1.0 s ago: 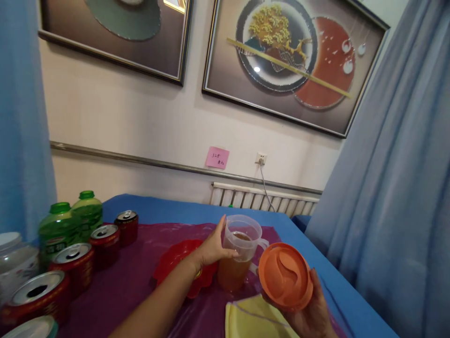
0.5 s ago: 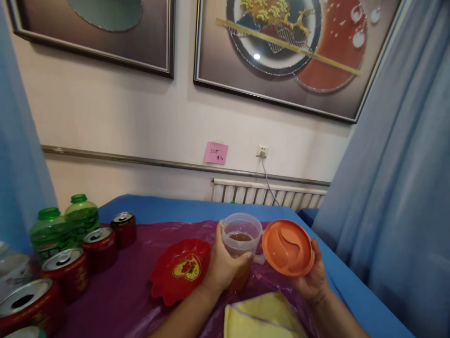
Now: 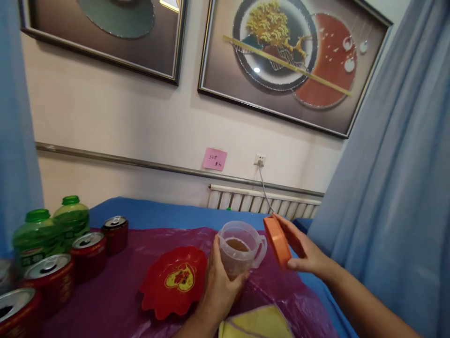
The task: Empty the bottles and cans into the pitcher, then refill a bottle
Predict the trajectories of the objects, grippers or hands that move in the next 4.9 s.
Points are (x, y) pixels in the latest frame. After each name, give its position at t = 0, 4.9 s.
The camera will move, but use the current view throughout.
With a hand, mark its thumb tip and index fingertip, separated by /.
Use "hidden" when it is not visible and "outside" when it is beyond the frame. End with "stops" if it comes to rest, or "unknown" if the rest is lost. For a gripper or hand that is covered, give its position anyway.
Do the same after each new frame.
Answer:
clear plastic pitcher: (237, 257) (252, 245)
orange pitcher lid: (277, 241) (249, 223)
right hand: (293, 257)/(275, 220) (268, 223)/(269, 237)

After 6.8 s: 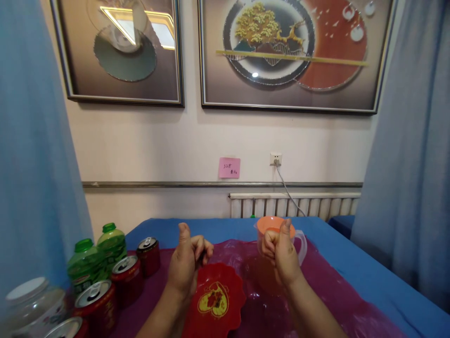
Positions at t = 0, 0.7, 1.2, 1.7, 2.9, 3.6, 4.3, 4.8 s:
teal drink can: outside outside outside outside outside (152, 333) (217, 264) (214, 266)
left hand: (183, 222)/(198, 259) (194, 223)/(203, 261) (236, 241)/(234, 270) (260, 272)/(250, 305) outside unknown
right hand: (288, 220)/(275, 251) (281, 223)/(271, 256) (274, 229)/(262, 262) (241, 288)/(242, 318) (254, 325)/(243, 308) outside/(236, 332) (240, 327)/(237, 322) (249, 322)/(249, 320)

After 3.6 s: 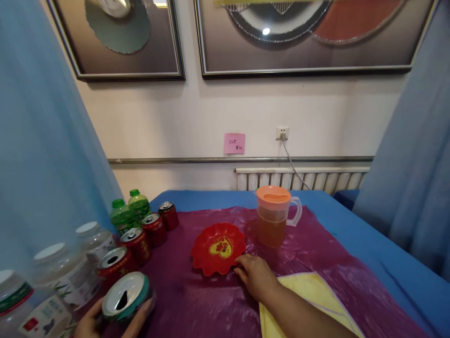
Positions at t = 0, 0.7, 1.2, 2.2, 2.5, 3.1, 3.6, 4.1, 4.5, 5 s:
teal drink can: (168, 259) (215, 219) (213, 221) (214, 233) (212, 236) (211, 233) (215, 228) stops
right hand: (238, 271)/(232, 266) (235, 263)/(234, 260) (242, 260)/(243, 259) (241, 267)/(242, 274) (240, 271)/(244, 281) (241, 270)/(243, 278) (242, 265)/(244, 270) (291, 233)/(294, 229) (302, 204)/(300, 209) unknown

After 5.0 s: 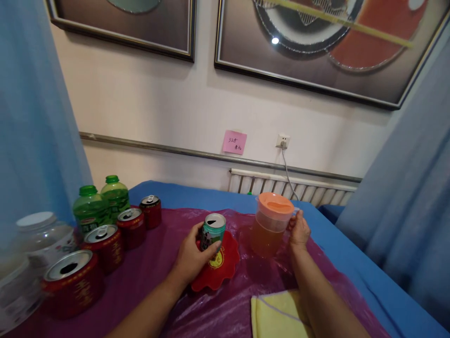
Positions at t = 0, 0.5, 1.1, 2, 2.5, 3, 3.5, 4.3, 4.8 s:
clear plastic pitcher: (271, 228) (272, 227) (276, 206) (271, 231) (263, 236) (262, 229) (268, 228) stops
orange pitcher lid: (276, 203) (277, 203) (279, 178) (262, 205) (254, 208) (261, 206) (272, 203) stops
teal drink can: (213, 234) (214, 235) (212, 235) (216, 247) (207, 244) (204, 239) (207, 245) (209, 240) (211, 242)
left hand: (217, 242)/(208, 224) (218, 242)/(209, 223) (217, 243)/(208, 222) (218, 259)/(217, 232) (219, 250)/(209, 230) (209, 236)/(203, 223) (216, 246)/(207, 228) (213, 242)/(207, 226) (221, 250)/(212, 229)

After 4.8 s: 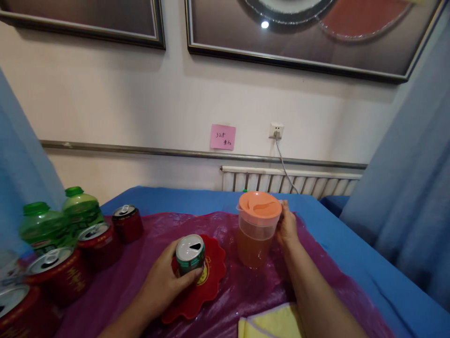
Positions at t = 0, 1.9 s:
clear plastic pitcher: (257, 234) (255, 223)
orange pitcher lid: (260, 206) (252, 183)
left hand: (201, 267)/(192, 240) (194, 280)/(196, 244)
right hand: (284, 201)/(277, 208) (294, 179)/(292, 202)

